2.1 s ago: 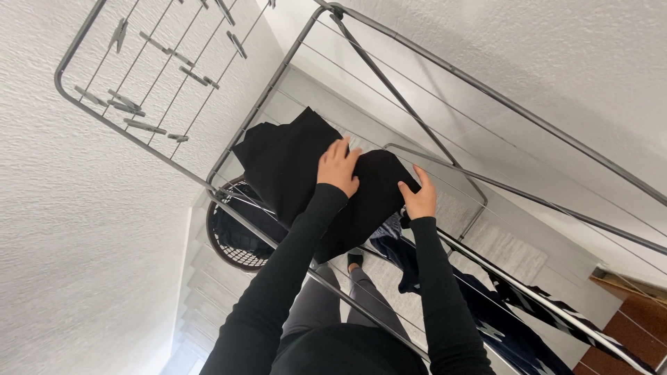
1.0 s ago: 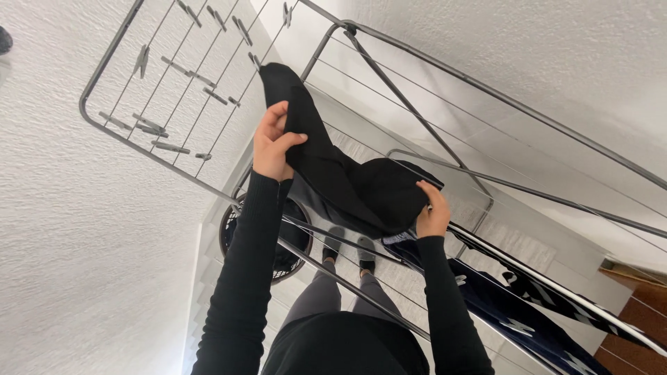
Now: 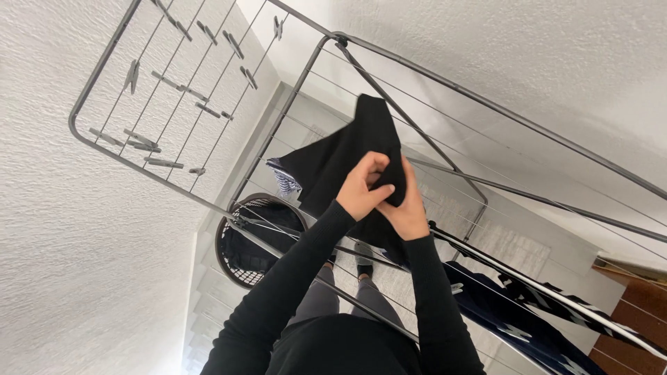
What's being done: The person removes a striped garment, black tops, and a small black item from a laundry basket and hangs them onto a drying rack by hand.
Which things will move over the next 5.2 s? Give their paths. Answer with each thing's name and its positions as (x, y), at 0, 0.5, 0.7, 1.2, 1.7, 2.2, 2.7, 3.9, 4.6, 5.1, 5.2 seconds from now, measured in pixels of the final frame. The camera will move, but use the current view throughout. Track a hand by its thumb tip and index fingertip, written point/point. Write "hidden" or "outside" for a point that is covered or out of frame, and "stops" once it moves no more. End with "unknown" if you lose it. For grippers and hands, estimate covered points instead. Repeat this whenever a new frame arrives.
black top: (349, 161) (388, 169) (408, 164) (444, 159) (411, 164) (385, 169) (371, 191) (355, 189) (392, 178) stops
left hand: (395, 188)/(392, 165) (320, 203)/(321, 173) (343, 205)/(342, 167) (355, 155)/(363, 143) (342, 161)/(348, 148) (345, 157)/(348, 142) (349, 180)/(344, 166) (314, 184)/(309, 193) (319, 140)/(320, 138) (294, 123)/(297, 116) (291, 122)/(295, 115)
right hand: (370, 198)/(401, 151) (420, 188)/(436, 175) (432, 191)/(448, 179) (456, 195)/(472, 188) (432, 206)/(440, 197) (384, 207)/(377, 189) (370, 237)/(347, 230) (391, 214)/(402, 216) (490, 199)/(486, 199) (517, 216)/(515, 221) (513, 219)/(512, 221)

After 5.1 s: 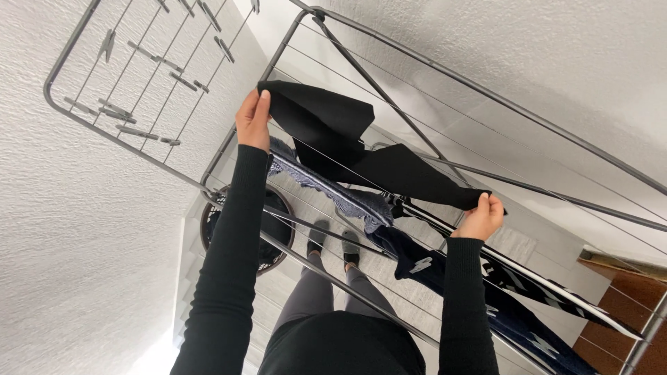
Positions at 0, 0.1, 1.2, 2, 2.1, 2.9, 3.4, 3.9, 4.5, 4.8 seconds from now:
black top: (360, 154) (358, 154) (344, 146) (324, 132) (326, 132) (325, 138) (330, 141) (337, 135) (341, 138) (343, 141)
left hand: (264, 95)/(268, 88) (260, 94)/(265, 87) (283, 110)/(291, 106) (280, 106)/(278, 107) (288, 106)/(287, 102) (283, 97)/(285, 105) (309, 121)/(299, 128) (318, 131)/(323, 129) (316, 141)/(325, 134) (321, 151)/(327, 143)
right hand: (486, 195)/(484, 199) (484, 198)/(482, 200) (410, 172)/(412, 171) (361, 109)/(365, 104) (360, 110)/(363, 106) (359, 141)/(359, 127) (337, 149)/(340, 153) (328, 142)/(335, 147) (345, 145)/(348, 143) (334, 140)/(343, 136)

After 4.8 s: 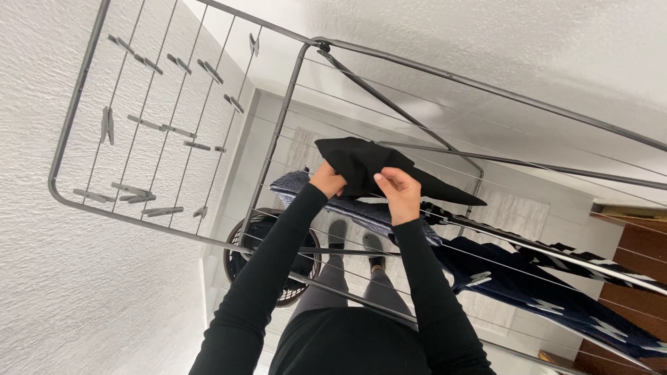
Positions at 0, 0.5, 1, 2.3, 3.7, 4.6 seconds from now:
left hand: (349, 179)/(352, 169) (335, 148)/(331, 147) (343, 163)/(332, 170) (317, 137)/(310, 125) (298, 133)/(295, 117) (355, 158)/(357, 156)
right hand: (373, 176)/(381, 170) (427, 167)/(426, 165) (417, 185)/(417, 183) (394, 171)/(396, 161) (378, 158)/(390, 159) (444, 187)/(449, 182)

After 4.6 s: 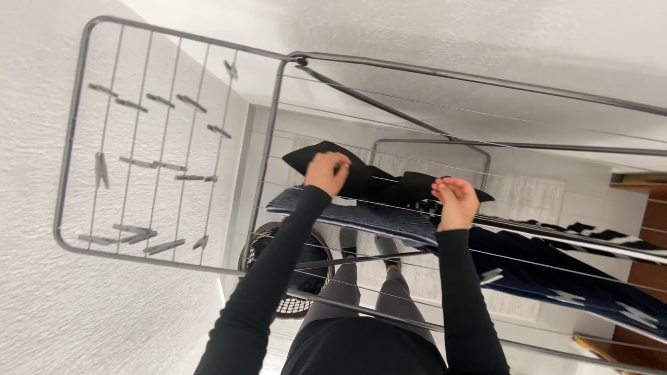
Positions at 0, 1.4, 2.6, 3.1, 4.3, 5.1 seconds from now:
left hand: (346, 167)/(347, 164) (410, 194)/(403, 194) (418, 185)/(403, 180) (398, 187)/(394, 179) (389, 177)/(394, 171) (377, 179)/(383, 173)
right hand: (440, 186)/(445, 180) (438, 195)/(441, 192) (443, 199)/(445, 196) (484, 193)/(483, 193) (472, 199)/(475, 200) (463, 198)/(464, 191)

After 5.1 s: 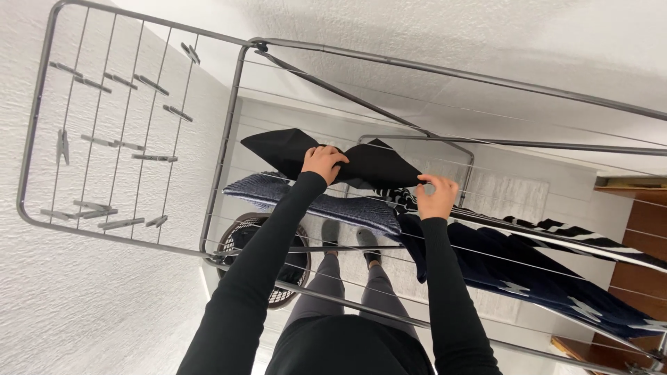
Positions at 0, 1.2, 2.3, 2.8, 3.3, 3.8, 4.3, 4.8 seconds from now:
black top: (339, 162) (327, 165) (317, 160) (323, 160) (328, 171) (335, 167) (337, 167) (343, 171)
left hand: (338, 167)/(345, 161) (253, 156)/(250, 153) (244, 136)/(242, 131) (251, 137)/(253, 137) (287, 149)/(289, 146) (339, 173)/(333, 167) (341, 162)/(339, 154) (346, 154)/(348, 150)
right hand: (420, 187)/(419, 179) (323, 181)/(315, 168) (327, 150)/(326, 143) (331, 150)/(328, 145) (382, 165)/(380, 159) (419, 196)/(430, 191) (424, 187)/(428, 183) (432, 179)/(443, 175)

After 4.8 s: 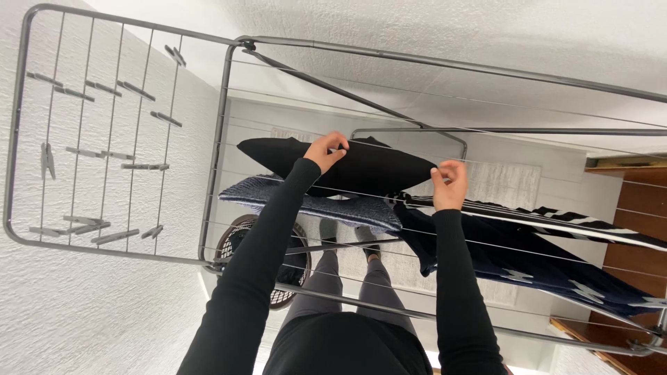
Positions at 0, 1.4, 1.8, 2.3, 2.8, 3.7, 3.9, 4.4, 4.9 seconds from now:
left hand: (344, 150)/(346, 145) (347, 170)/(348, 162) (359, 175)/(357, 170) (330, 208)/(329, 201) (250, 294)/(246, 290) outside (234, 369)/(231, 367) (253, 340)/(251, 339) (259, 336)/(256, 336)
right hand: (432, 170)/(443, 166) (428, 188)/(431, 177) (403, 183)/(405, 180) (356, 206)/(356, 203) (278, 269)/(274, 266) (257, 327)/(252, 326) (262, 317)/(258, 316) (287, 297)/(282, 297) (293, 295)/(290, 297)

